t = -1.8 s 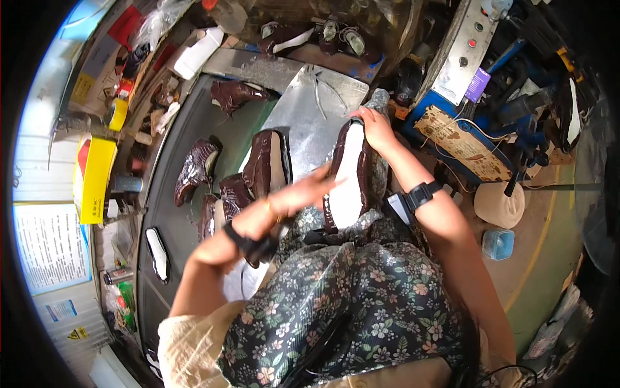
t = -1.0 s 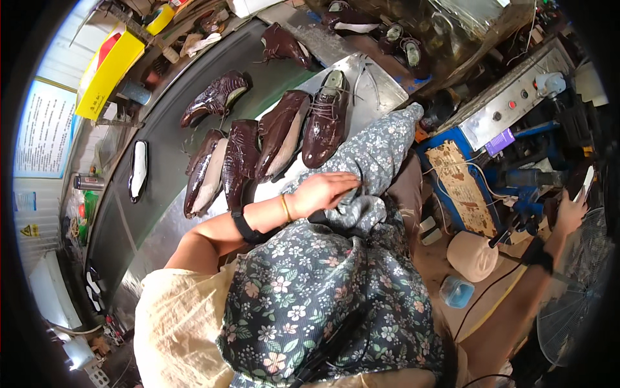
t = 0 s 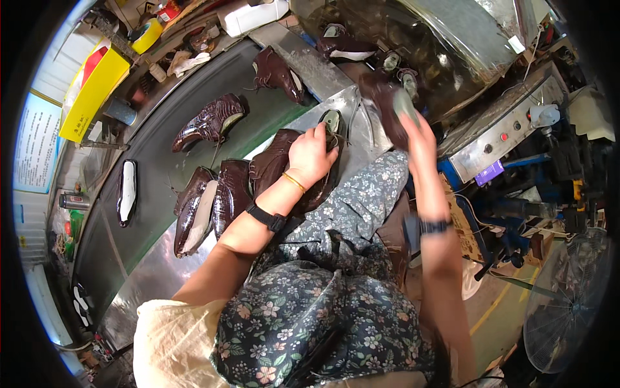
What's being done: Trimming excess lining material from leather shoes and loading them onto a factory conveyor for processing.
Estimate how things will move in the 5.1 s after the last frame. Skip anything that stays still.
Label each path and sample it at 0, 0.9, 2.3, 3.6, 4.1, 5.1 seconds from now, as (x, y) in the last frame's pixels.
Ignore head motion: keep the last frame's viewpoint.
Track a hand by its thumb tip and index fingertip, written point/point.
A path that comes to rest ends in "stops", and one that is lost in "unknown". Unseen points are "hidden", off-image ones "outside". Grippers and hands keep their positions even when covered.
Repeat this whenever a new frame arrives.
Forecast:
brown leather shoe: (325, 160) (350, 242) (359, 244) (361, 254) (353, 242) (549, 203)
brown leather shoe: (389, 107) (366, 69) stops
metal lasting pliers: (360, 114) (396, 101) (389, 249) (411, 256) (383, 225) (327, 130)
left hand: (336, 150)/(321, 124) (328, 268)/(342, 221) (357, 257)/(360, 228) (379, 260)/(380, 233) (339, 255)/(353, 214) (354, 245)/(379, 228)
right hand: (404, 115)/(402, 105) (405, 122)/(406, 119) (399, 277)/(389, 266) (397, 289)/(397, 285) (394, 243)/(391, 249) (529, 234)/(548, 218)

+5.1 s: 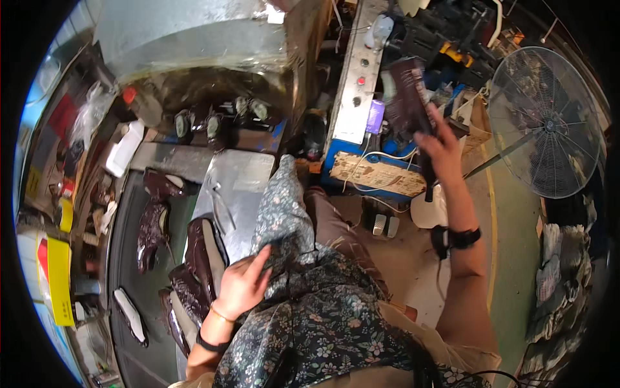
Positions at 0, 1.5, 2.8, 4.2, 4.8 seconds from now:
brown leather shoe: (409, 97) (455, 68) hidden hidden (449, 112)
brown leather shoe: (165, 184) (151, 186) (285, 233) (276, 235) (276, 239)
left hand: (269, 272)/(270, 248) (151, 196)/(163, 200) (276, 204)/(272, 189) (258, 235)/(249, 225) (269, 218)/(258, 207)
right hand: (419, 137)/(427, 106) (446, 74)/(449, 54) (301, 212)/(297, 222) (281, 232)/(285, 209) (262, 180)/(254, 188)

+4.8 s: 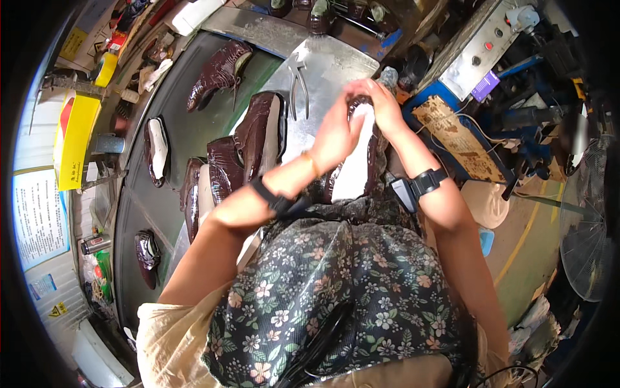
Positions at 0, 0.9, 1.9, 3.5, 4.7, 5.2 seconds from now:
brown leather shoe: (577, 136) (577, 123) (388, 112) (337, 21) stops
brown leather shoe: (355, 150) (301, 108) (302, 101) (568, 125) hidden hidden
brown leather shoe: (220, 74) (220, 74) (220, 74) (220, 74) (240, 47) (349, 162)
left hand: (358, 123)/(349, 106) (347, 179)/(347, 157) (321, 106)/(289, 76) (351, 169)/(355, 154) (230, 71)/(229, 73) (364, 112)/(371, 95)
right hand: (370, 80)/(354, 84) (563, 127)/(577, 116) (407, 133)/(409, 101) (555, 124)/(572, 120) (532, 81)/(531, 66) (357, 96)/(362, 84)

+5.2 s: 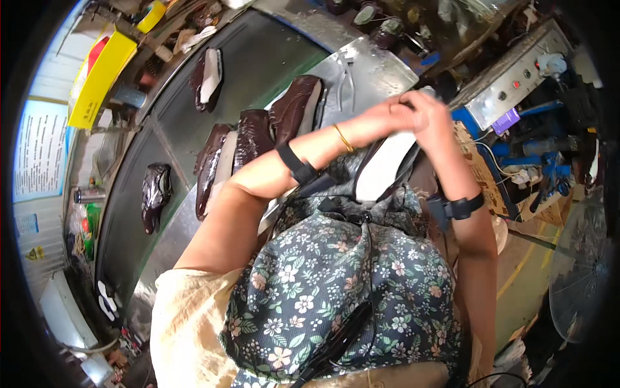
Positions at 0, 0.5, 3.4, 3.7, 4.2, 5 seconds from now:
brown leather shoe: (387, 160) (394, 163) (395, 181) (393, 193) (417, 186) (402, 192)
metal lasting pliers: (346, 81) (346, 81) (464, 151) (424, 202) (426, 186) (398, 206)
left hand: (409, 117)/(413, 105) (418, 142)/(415, 114) (373, 196)/(374, 168) (380, 189)/(368, 175) (388, 195)/(376, 179) (397, 185)/(379, 177)
right hand: (404, 101)/(410, 92) (413, 125)/(410, 107) (444, 179)/(442, 191) (420, 215)/(421, 222) (431, 216)/(433, 224) (396, 229)/(403, 221)

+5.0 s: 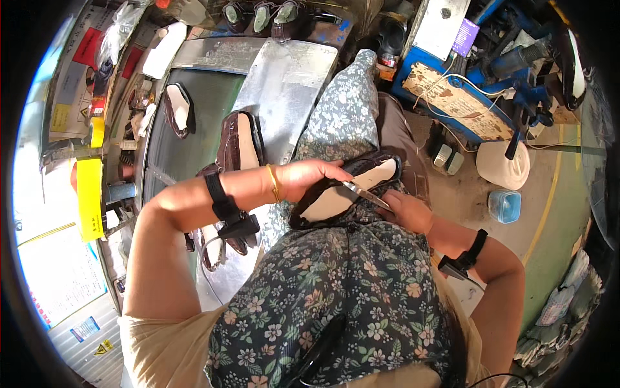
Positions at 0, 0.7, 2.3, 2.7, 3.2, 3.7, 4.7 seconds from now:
brown leather shoe: (571, 68) (571, 68) (543, 47) (348, 137) (352, 43) (315, 17) (315, 17)
brown leather shoe: (346, 191) (341, 205) (254, 110) (254, 110) (267, 112) (272, 97) hidden
metal lasting pliers: (366, 195) (365, 183) (286, 76) stops
left hand: (350, 179)/(342, 169) (332, 218)/(337, 174) (379, 147)/(384, 122) (336, 116)/(339, 105) (269, 106)/(238, 96) (262, 97)/(243, 76) (313, 149)/(317, 142)
right hand: (379, 215)/(385, 204) (367, 207)/(372, 201) (529, 84)/(562, 71) (406, 160)/(397, 94) (373, 66)/(380, 47) (280, 103)/(291, 63) unknown

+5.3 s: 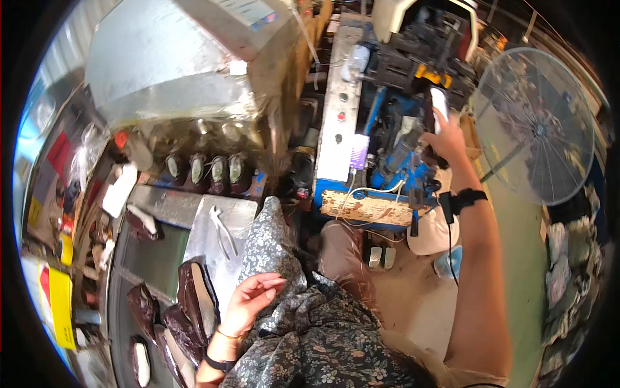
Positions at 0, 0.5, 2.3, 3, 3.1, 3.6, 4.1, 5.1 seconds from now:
brown leather shoe: (437, 116) (428, 105) (429, 123) stops
brown leather shoe: (143, 223) (143, 223) (275, 281) (281, 280) (283, 283) (265, 276) (274, 277) (204, 265)
left hand: (272, 296)/(278, 280) outside (264, 257)/(255, 241) (273, 251)/(268, 238) (273, 253)/(269, 238) (256, 276)/(236, 267) (238, 233)/(261, 237) (241, 292)/(212, 267)
right hand: (427, 137)/(437, 108) (430, 120)/(437, 96) (288, 280)/(287, 276) (284, 265)/(291, 260) (288, 275)/(290, 258) (267, 272)/(272, 252) (266, 227)/(261, 244) (390, 133)/(395, 115)

